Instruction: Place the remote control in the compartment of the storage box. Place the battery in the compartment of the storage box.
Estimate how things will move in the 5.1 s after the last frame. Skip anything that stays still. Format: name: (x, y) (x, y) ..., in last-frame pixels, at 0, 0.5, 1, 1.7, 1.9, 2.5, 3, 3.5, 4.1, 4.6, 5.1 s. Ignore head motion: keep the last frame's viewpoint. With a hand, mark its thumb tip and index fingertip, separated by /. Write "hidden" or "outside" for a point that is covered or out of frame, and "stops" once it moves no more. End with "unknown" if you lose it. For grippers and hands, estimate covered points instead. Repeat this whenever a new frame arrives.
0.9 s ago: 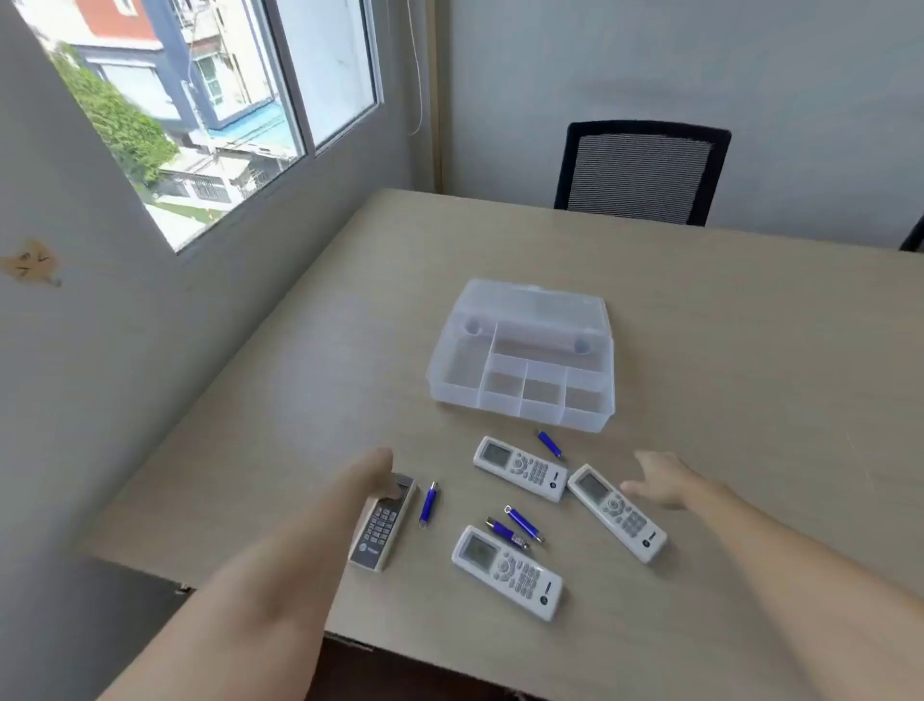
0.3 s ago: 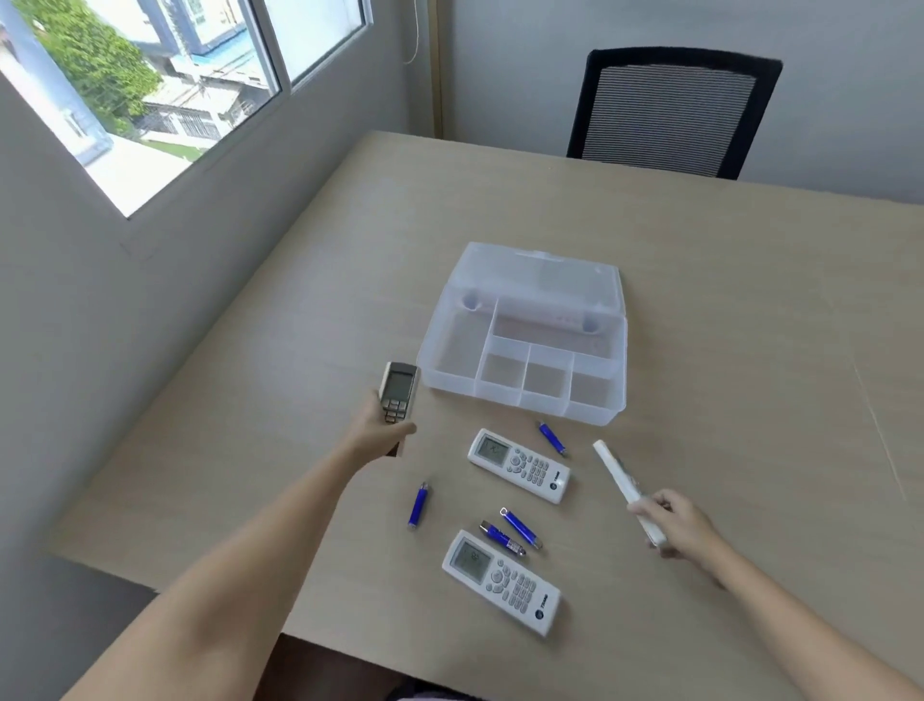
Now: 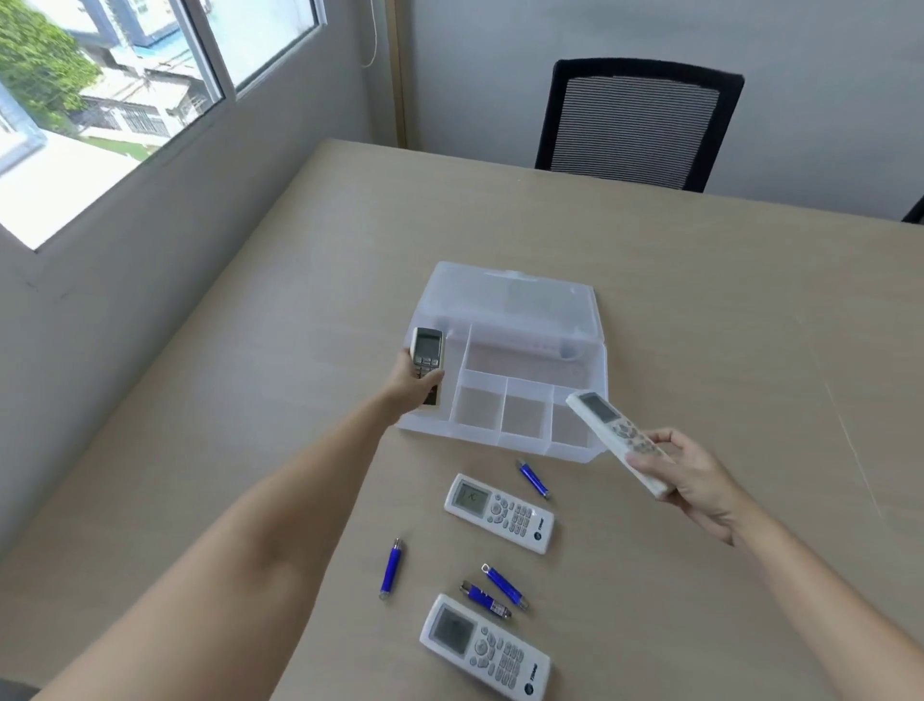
dark gray remote control: (426, 364) (443, 390) (444, 387) stops
white remote control: (621, 442) (525, 366) (508, 370) (512, 382) (512, 382) hidden hidden hidden hidden hidden hidden
white remote control: (500, 513) (500, 513) (500, 513) (500, 509) (542, 448) (516, 363) (522, 373) hidden hidden hidden hidden
white remote control: (485, 650) (485, 650) (485, 650) (491, 651) (478, 613) (435, 355) (499, 365) (515, 364) stops
blue battery: (533, 480) (533, 480) (533, 480) (533, 480) (533, 480) (533, 480) (533, 480) (533, 480) (525, 494) (518, 508) (536, 475)
blue battery: (391, 568) (391, 568) (391, 568) (391, 568) (391, 568) (391, 568) (391, 568) (391, 568) (391, 568) (426, 559) (422, 512)
blue battery: (487, 600) (487, 600) (487, 600) (487, 600) (487, 600) (487, 600) (487, 600) (487, 600) (487, 600) (487, 600) (466, 603)
left hand: (440, 373)/(422, 361) (422, 397)/(423, 394) (434, 394)/(432, 379) (444, 666)/(455, 606) (429, 641)/(428, 599) (437, 392)/(418, 382) (479, 396)/(467, 373) (490, 437)/(445, 370) (451, 486)/(446, 436) (428, 560)/(414, 568) (467, 598)/(456, 591)
right hand: (627, 459)/(635, 443) (543, 358)/(533, 354) (523, 376)/(515, 363) (507, 549)/(526, 515) (539, 482)/(556, 457) (535, 364)/(528, 358) (525, 309)/(507, 315) (538, 358)/(533, 354) (517, 459)/(512, 460) (556, 520)/(538, 507) (544, 524)/(530, 516)

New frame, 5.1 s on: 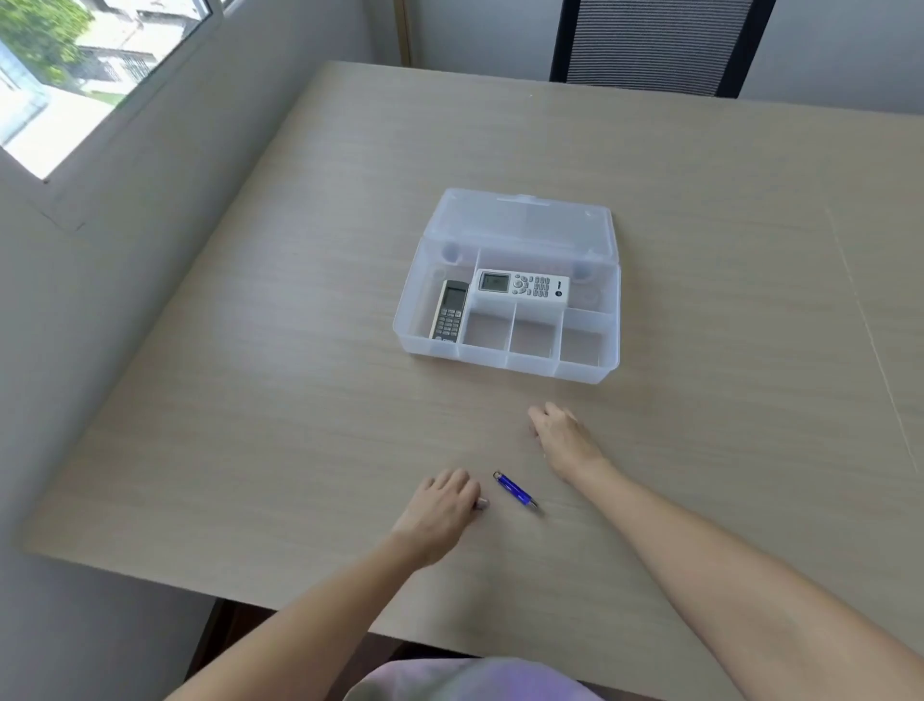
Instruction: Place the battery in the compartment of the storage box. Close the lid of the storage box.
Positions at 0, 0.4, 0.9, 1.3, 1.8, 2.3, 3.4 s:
blue battery: (545, 385) (560, 355) (581, 313) (582, 331) (571, 319) (559, 306) (559, 306)
blue battery: (433, 419) (427, 381) (461, 309) (488, 288) (533, 299) (580, 310) (580, 310)
blue battery: (515, 490) (505, 494) (573, 325) (584, 341) (576, 326) (568, 309) (568, 309)
blue battery: (478, 503) (436, 382) (471, 327) (494, 308) (608, 324) (589, 314) (589, 314)
clear plastic storage box lid: (523, 225) (523, 225) (523, 225) (523, 225) (523, 225) (523, 225) (514, 278)
left hand: (479, 500)/(469, 495) (435, 384)/(437, 397) (468, 316)/(475, 330) (487, 302)/(494, 313) (591, 349)/(599, 333) (491, 296)/(474, 272) (367, 259)/(392, 288)
right hand: (554, 436)/(540, 429) (509, 489)/(517, 492) (582, 323)/(593, 325) (579, 332)/(589, 334) (619, 292)/(630, 278) (573, 241)/(582, 243) (614, 249)/(600, 277)

